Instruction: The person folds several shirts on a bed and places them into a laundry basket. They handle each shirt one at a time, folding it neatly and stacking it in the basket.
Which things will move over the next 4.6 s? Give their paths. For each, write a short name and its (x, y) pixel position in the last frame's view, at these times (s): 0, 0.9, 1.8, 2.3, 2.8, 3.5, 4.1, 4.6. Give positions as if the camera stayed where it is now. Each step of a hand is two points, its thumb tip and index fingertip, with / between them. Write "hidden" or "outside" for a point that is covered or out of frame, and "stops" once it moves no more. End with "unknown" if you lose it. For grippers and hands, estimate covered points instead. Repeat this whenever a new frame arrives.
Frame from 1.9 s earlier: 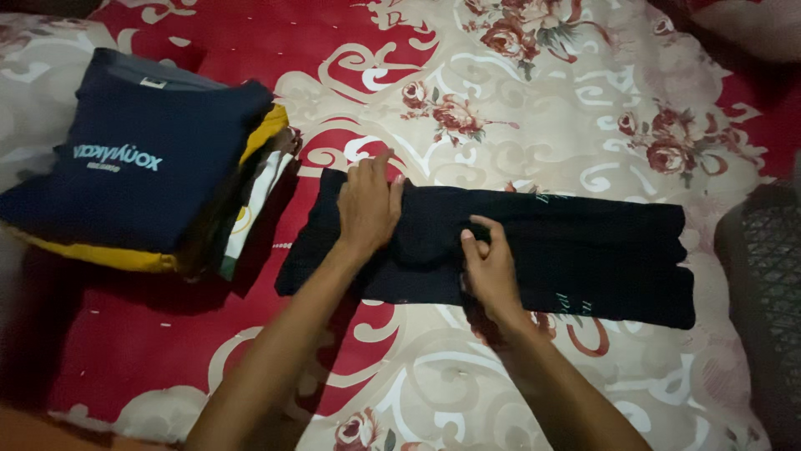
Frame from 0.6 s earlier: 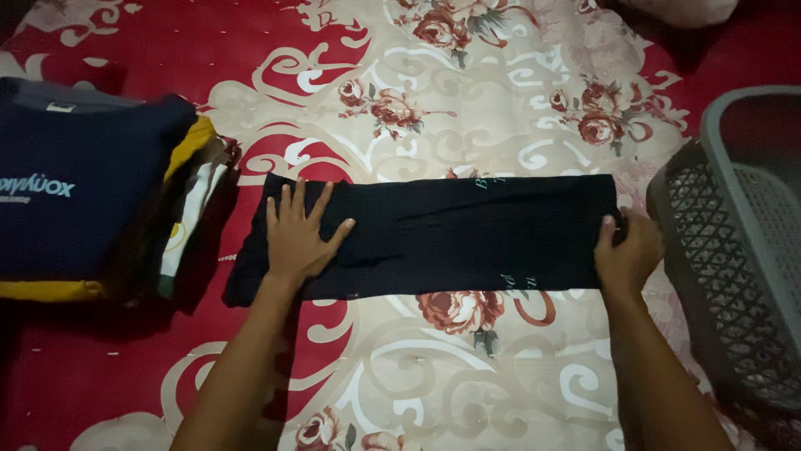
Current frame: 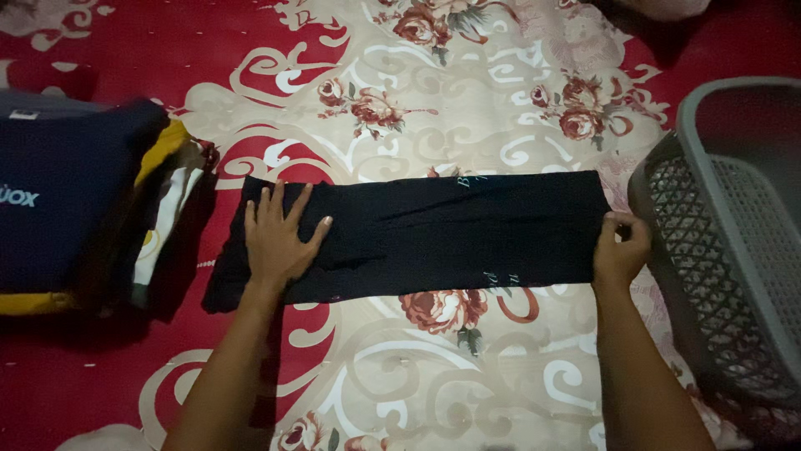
black TikTok T-shirt: (413, 238) (421, 235) (418, 235) (420, 239) (391, 238) (357, 243) (361, 245) (284, 244)
left hand: (328, 222)/(308, 184) (330, 221)/(311, 182) (620, 282)/(618, 216) (637, 254)/(630, 188) (484, 174)/(507, 160) (428, 189)/(443, 192) (466, 202)/(454, 186) (224, 201)/(247, 217)
right hand: (607, 216)/(610, 219) (622, 243)/(629, 257) (641, 237)/(629, 244) (650, 238)/(620, 210) (593, 191)/(554, 165) (486, 210)/(493, 186) (480, 216)/(480, 203) (222, 243)/(231, 205)

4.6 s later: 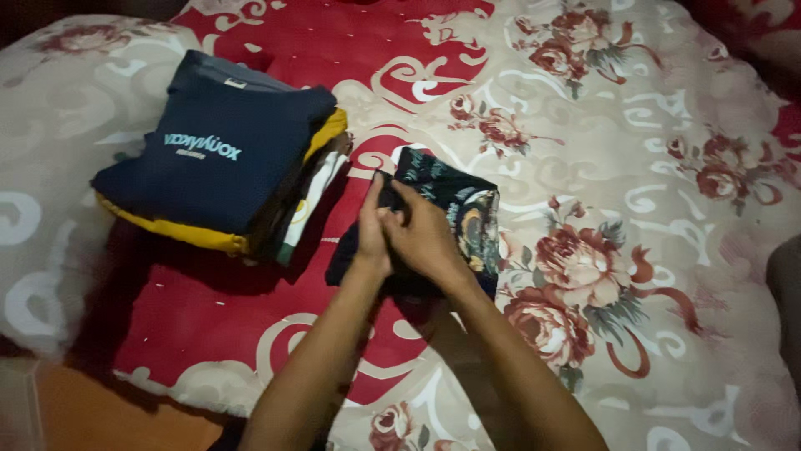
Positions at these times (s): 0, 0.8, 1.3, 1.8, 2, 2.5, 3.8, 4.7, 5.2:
black TikTok T-shirt: (423, 225) (417, 232) (420, 236) (423, 241) (423, 237) (418, 234) (461, 274) (286, 111) (277, 123)
left hand: (376, 175)/(392, 194) (415, 224)/(411, 180) (418, 269)/(386, 195) (446, 185)/(443, 170) (450, 177)/(441, 178) (397, 216)/(350, 191) (297, 198)/(330, 184) (140, 133)/(155, 127) (116, 129)/(28, 77)
right hand: (381, 211)/(391, 180) (413, 225)/(423, 191) (427, 222)/(454, 189) (411, 239)/(434, 205) (410, 238)/(434, 205) (422, 237)/(439, 207) (471, 258)/(433, 236) (329, 99)/(323, 68) (272, 104)/(285, 53)

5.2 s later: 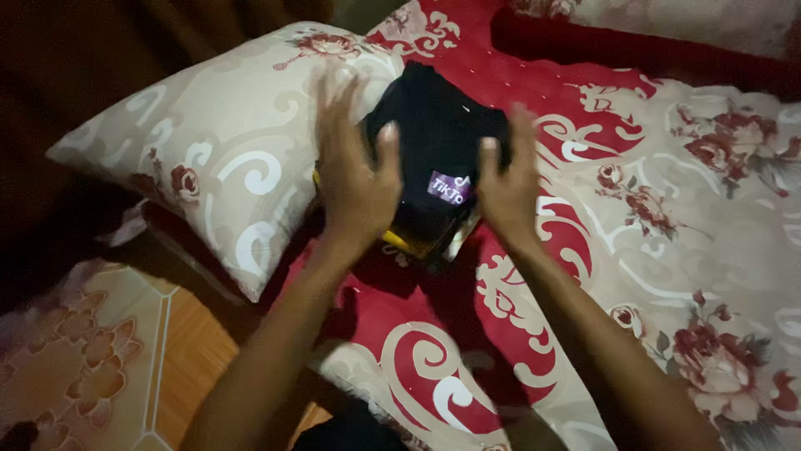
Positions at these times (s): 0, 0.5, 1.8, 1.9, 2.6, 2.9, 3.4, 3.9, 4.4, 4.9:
black TikTok T-shirt: (436, 150) (420, 161) (393, 153) stops
gray plastic laundry basket: hidden hidden outside outside outside outside outside outside (708, 311) (708, 311)
left hand: (387, 135)/(359, 86) (436, 119)/(426, 81) (537, 281)/(580, 279) (540, 281)/(586, 280) (636, 297)/(682, 301) outside outside outside (712, 223)/(754, 225) (624, 188)/(674, 182)
right hand: (488, 141)/(517, 103) (443, 156)/(455, 125) outside/(781, 389) outside/(783, 385) outside outside outside outside outside outside

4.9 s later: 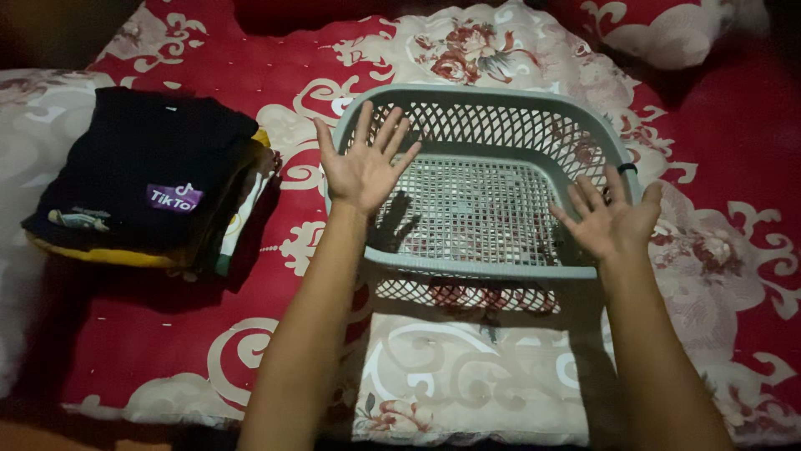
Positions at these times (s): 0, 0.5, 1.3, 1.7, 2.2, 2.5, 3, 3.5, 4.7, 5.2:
black TikTok T-shirt: (140, 169) (140, 169) (174, 159) (158, 155) (123, 163) (123, 163) (137, 161) (130, 155) (212, 178) (97, 190)
navy T-shirt with light blue lettering: hidden hidden (20, 222) (20, 222) (20, 222) (20, 222) (45, 227) (40, 223) (151, 239) (231, 188)
stack of folded shirts with a yellow one uppermost: (156, 261) (156, 261) (156, 261) (156, 261) (156, 261) (156, 261) (171, 257) (170, 254) (243, 268) (221, 268)
left hand: (313, 121)/(371, 99) (315, 117)/(379, 95) (140, 108)/(136, 82) (134, 143)/(113, 119) (12, 133)/(11, 121) (61, 266)/(87, 269) (92, 228)/(117, 215) (98, 230)/(127, 223) (168, 254)/(173, 242) (241, 271)/(228, 197)
right hand: (665, 187)/(609, 168) (662, 183)/(604, 164) (279, 123)/(259, 105) (186, 162)/(183, 154) (269, 172)/(276, 182) (254, 194)/(250, 206) (226, 188)/(235, 213) (226, 185)/(227, 214) (300, 220)/(298, 225) (280, 274)/(278, 258)

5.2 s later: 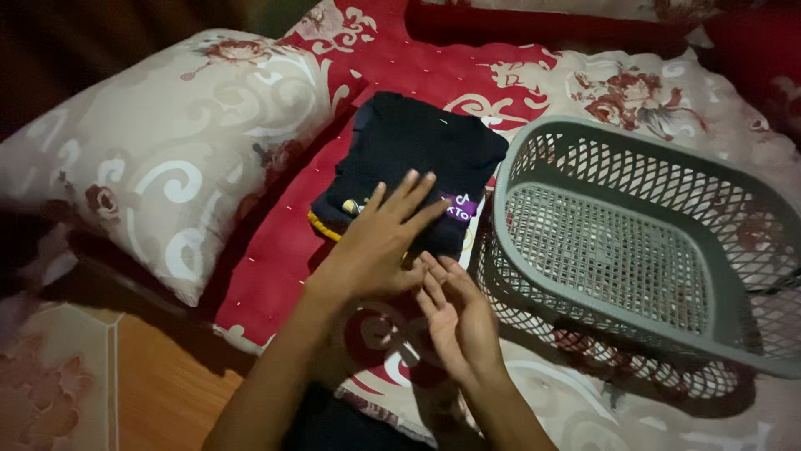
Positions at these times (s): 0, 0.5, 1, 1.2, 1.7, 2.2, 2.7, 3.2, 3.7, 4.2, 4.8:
black TikTok T-shirt: (416, 169) (425, 153) (430, 153) (481, 142) (627, 183) (615, 199) (563, 229) (561, 226) (547, 238) (562, 228) (562, 228)
navy T-shirt with light blue lettering: (325, 210) (325, 210) (325, 210) (325, 210) (325, 210) (325, 210) (325, 210) (325, 210) (325, 210) (325, 210) (421, 175)
left hand: (426, 260)/(444, 192) (422, 197)/(449, 164) (446, 210)/(475, 167) (462, 198)/(467, 147) (507, 150)/(559, 143) (572, 166)/(552, 161) (533, 200)/(549, 153) (572, 230)/(572, 182) (538, 239)/(545, 184) (541, 241)/(578, 182) (411, 238)/(437, 190)
right hand: (455, 272)/(441, 255) (450, 234)/(422, 221) (435, 195)/(444, 164) (473, 190)/(476, 168) (674, 221)/(635, 208) (694, 195)/(673, 205) (583, 242)/(593, 227) (589, 210)/(623, 167) (565, 228)/(575, 201) (654, 209)/(637, 180) (486, 255)/(469, 236)

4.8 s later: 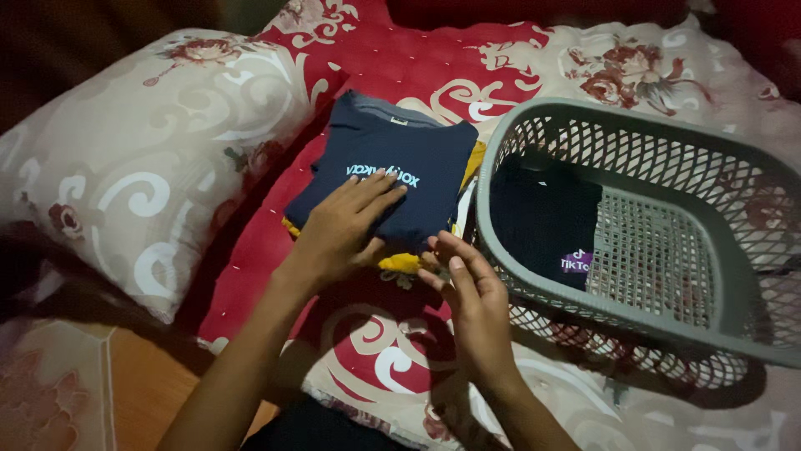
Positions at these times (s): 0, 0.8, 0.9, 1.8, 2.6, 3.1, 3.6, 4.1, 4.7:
navy T-shirt with light blue lettering: (382, 175) (395, 167) (400, 160) (531, 179) (549, 220) (551, 220) (556, 233) (555, 228) (546, 231)
left hand: (379, 242)/(402, 191) (396, 216)/(414, 172) (426, 235)/(412, 169) (549, 208)/(555, 164) (534, 182)/(509, 112) (526, 190)/(535, 113) (528, 184)/(560, 140) (536, 201)/(542, 162) (415, 247)/(423, 186)
right hand: (455, 258)/(439, 237) (416, 179)/(390, 168) (418, 180)/(392, 170) (642, 187)/(606, 172) (596, 234)/(602, 207) (588, 227)/(602, 211) (577, 252)/(596, 203) (570, 251)/(575, 217) (607, 188)/(601, 165)

